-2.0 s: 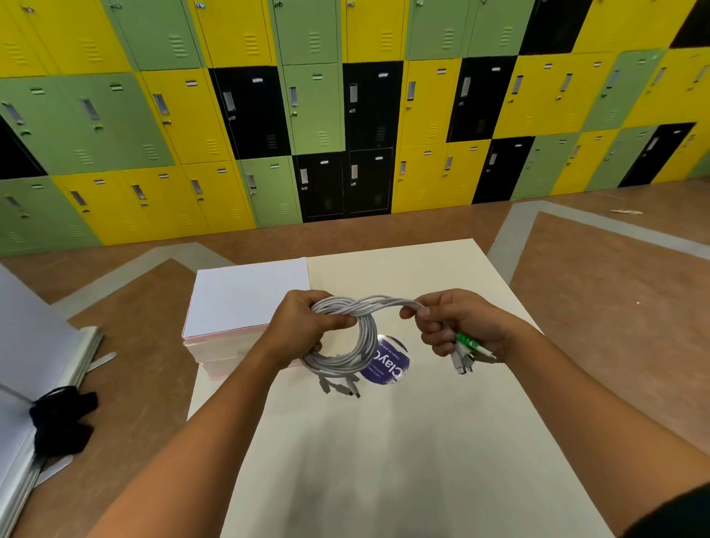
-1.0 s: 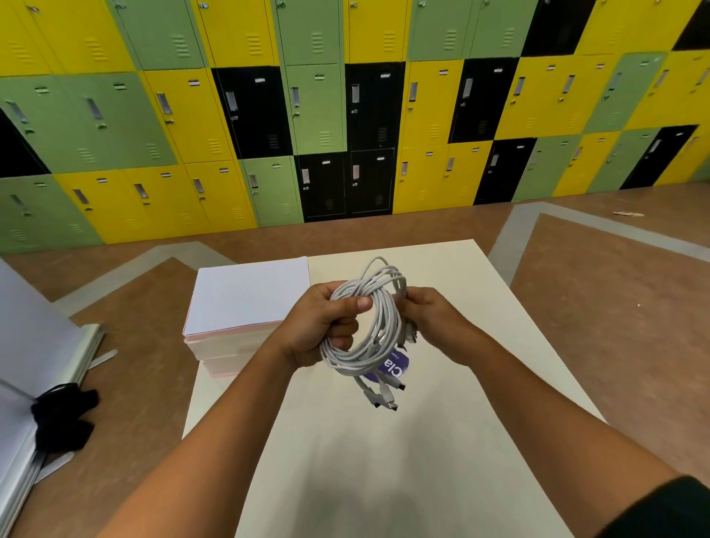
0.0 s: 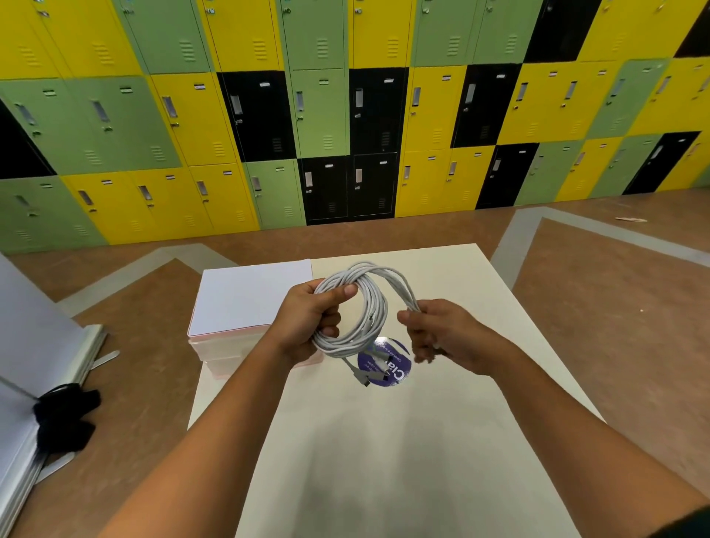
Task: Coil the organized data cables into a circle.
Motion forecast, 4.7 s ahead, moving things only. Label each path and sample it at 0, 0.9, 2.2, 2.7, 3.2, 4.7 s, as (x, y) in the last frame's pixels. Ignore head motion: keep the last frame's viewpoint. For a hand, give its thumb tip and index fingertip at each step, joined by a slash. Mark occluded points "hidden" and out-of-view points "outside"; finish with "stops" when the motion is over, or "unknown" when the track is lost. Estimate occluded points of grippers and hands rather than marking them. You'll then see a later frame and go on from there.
bundle of grey-white data cables: (354, 311) (378, 324) (388, 337) (393, 335) (391, 337) (390, 324)
left hand: (354, 291)/(343, 297) (381, 306)/(377, 306) (394, 316)/(397, 322) (402, 314)/(387, 313) (400, 317)/(382, 317) (387, 303)/(369, 302)
right hand: (399, 313)/(412, 330) (398, 302)/(386, 305) (393, 332)/(376, 323) (395, 328)/(369, 325) (400, 325)/(384, 327) (378, 338)/(392, 333)

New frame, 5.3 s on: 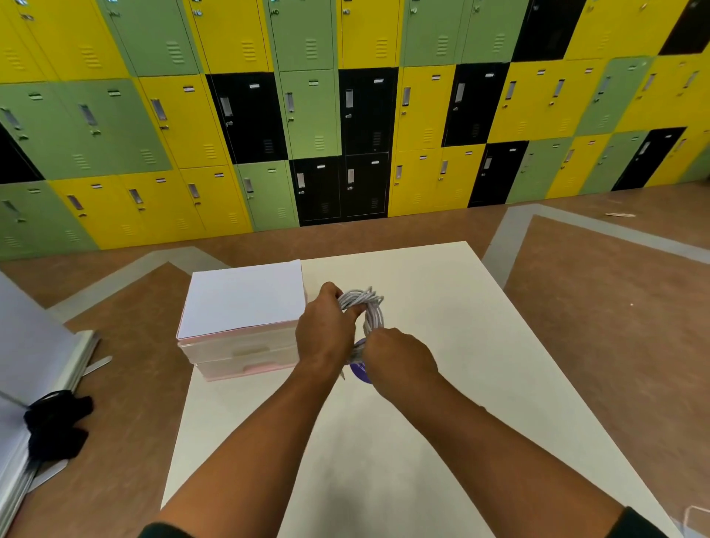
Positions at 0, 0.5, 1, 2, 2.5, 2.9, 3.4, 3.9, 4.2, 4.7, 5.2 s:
bundle of grey-white data cables: (361, 322) (357, 323) (349, 318) (371, 322) (368, 313) (359, 312) (376, 316) (383, 303) (380, 301) (380, 290) (377, 298)
left hand: (359, 296)/(342, 297) (357, 299)/(353, 307) (345, 286)/(344, 286) (384, 299)/(383, 287) (376, 283)/(369, 275) (365, 283)/(359, 277) (386, 287)/(382, 280) (363, 275)/(386, 281) (353, 266)/(379, 283) (350, 263)/(367, 302) (356, 267)/(356, 299)
right hand: (374, 361)/(376, 342) (383, 345)/(393, 350) (372, 330)/(381, 344) (367, 321)/(383, 279) (365, 317)/(375, 308) (360, 349)/(365, 321) (380, 311)/(377, 301) (386, 293)/(378, 294) (384, 289)/(381, 293) (393, 273)/(388, 268) (384, 286)/(395, 260)

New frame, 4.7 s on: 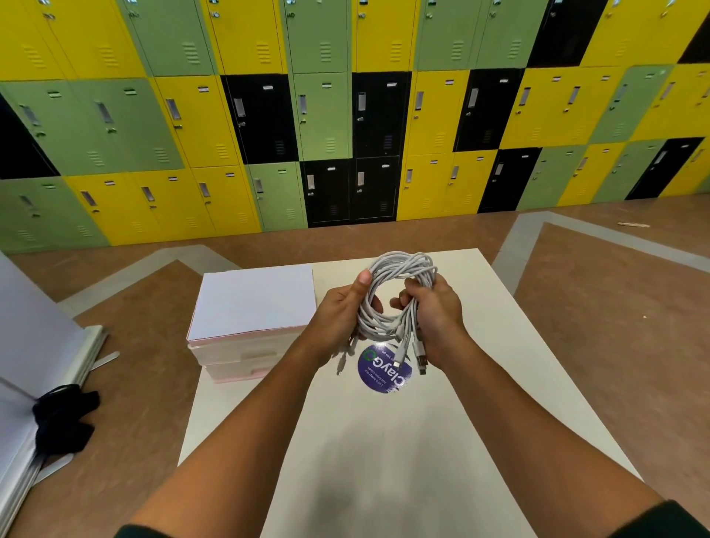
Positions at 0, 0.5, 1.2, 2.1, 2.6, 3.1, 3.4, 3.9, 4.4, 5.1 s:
bundle of grey-white data cables: (395, 300) (392, 307) (390, 336) (393, 347) (402, 374) (395, 366) (393, 369) (392, 367) (392, 360) (392, 351)
left hand: (366, 272)/(381, 311) (372, 276)/(370, 307) (375, 314)/(379, 322) (386, 338)/(381, 334) (384, 347)/(371, 365) (382, 339)/(368, 349) (380, 333)/(371, 350) (371, 331)/(363, 349) (360, 330)/(364, 343) (373, 325)/(371, 319)
right hand: (409, 282)/(404, 276) (399, 295)/(411, 269) (393, 320)/(390, 292) (393, 334)/(391, 315) (391, 345)/(387, 345) (383, 343)/(370, 319) (377, 344)/(372, 330) (377, 331)/(368, 332) (385, 327)/(378, 327) (400, 308)/(393, 307)

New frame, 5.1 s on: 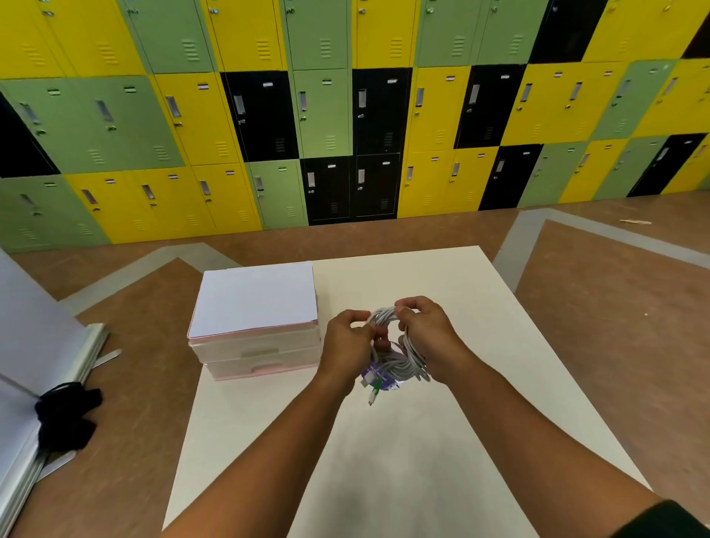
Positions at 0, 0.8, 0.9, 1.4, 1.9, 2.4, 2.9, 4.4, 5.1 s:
bundle of grey-white data cables: (393, 348) (401, 355) (403, 357) (392, 352) (383, 345) (393, 341) (399, 340) (371, 356) (383, 362)
left hand: (373, 322)/(371, 316) (390, 344)/(372, 336) (390, 347)/(374, 348) (375, 338)/(384, 343) (365, 339)/(377, 346) (377, 337)/(386, 337) (380, 339)/(391, 344) (351, 356)/(345, 347) (366, 368)/(365, 363)
right hand: (400, 305)/(394, 304) (394, 316)/(385, 319) (397, 318)/(387, 320) (399, 309)/(396, 305) (403, 321)/(397, 328) (420, 319)/(412, 325) (410, 324)/(410, 326) (388, 352)/(395, 357) (401, 361)/(408, 353)

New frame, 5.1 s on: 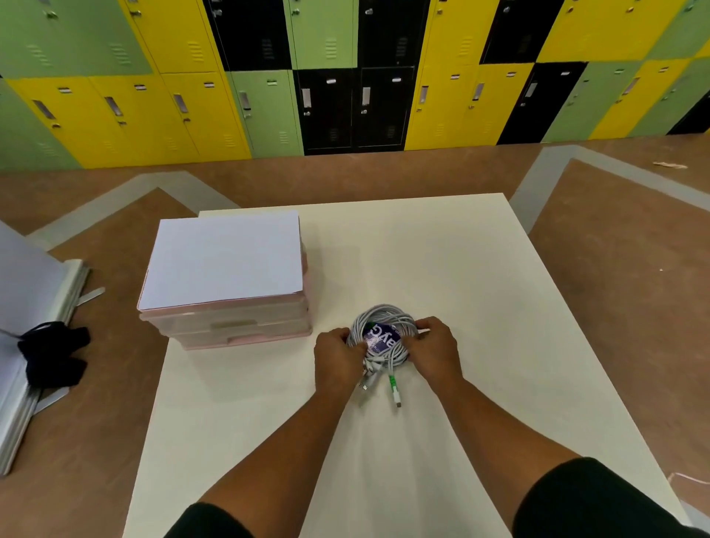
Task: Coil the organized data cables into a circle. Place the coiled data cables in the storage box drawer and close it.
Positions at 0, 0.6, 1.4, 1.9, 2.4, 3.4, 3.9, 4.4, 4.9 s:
clear plastic drawer: (243, 333) (243, 333) (243, 333) (243, 333) (237, 337) (228, 392) (219, 387) stops
left hand: (362, 345)/(361, 339) (350, 340)/(347, 349) (193, 362)/(200, 363) (162, 349)/(170, 330) (168, 342)/(174, 334) (154, 401)/(161, 409) (153, 405)/(146, 404) (296, 350)/(299, 358) (363, 332)/(347, 323)
right hand: (404, 337)/(412, 328) (406, 340)/(422, 328) (303, 338)/(308, 329) (300, 329)/(307, 313) (295, 324)/(290, 339) (304, 388)/(301, 400) (301, 398)/(304, 410) (363, 354)/(364, 376) (399, 337)/(415, 333)

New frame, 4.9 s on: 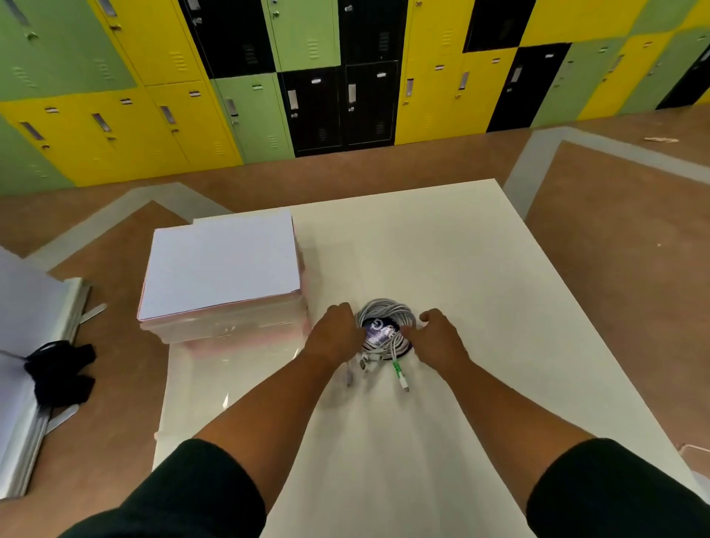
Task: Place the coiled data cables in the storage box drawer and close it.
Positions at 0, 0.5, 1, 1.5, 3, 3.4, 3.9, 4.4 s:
bundle of grey-white data cables: (385, 329) (389, 323) (315, 319) (245, 359) (247, 375) (246, 376) (239, 375) (239, 375)
left hand: (364, 326)/(348, 318) (375, 326)/(367, 316) (302, 340)/(292, 329) (227, 356)/(226, 369) (222, 379)/(212, 356) (211, 366)/(215, 356) (162, 375)/(173, 375) (153, 389)/(172, 372)
right hand: (400, 327)/(416, 323) (409, 320)/(416, 306) (333, 308)/(334, 315) (254, 341)/(265, 343) (289, 359)/(277, 346) (280, 364)/(277, 352) (307, 342)/(309, 341) (329, 358)/(313, 343)

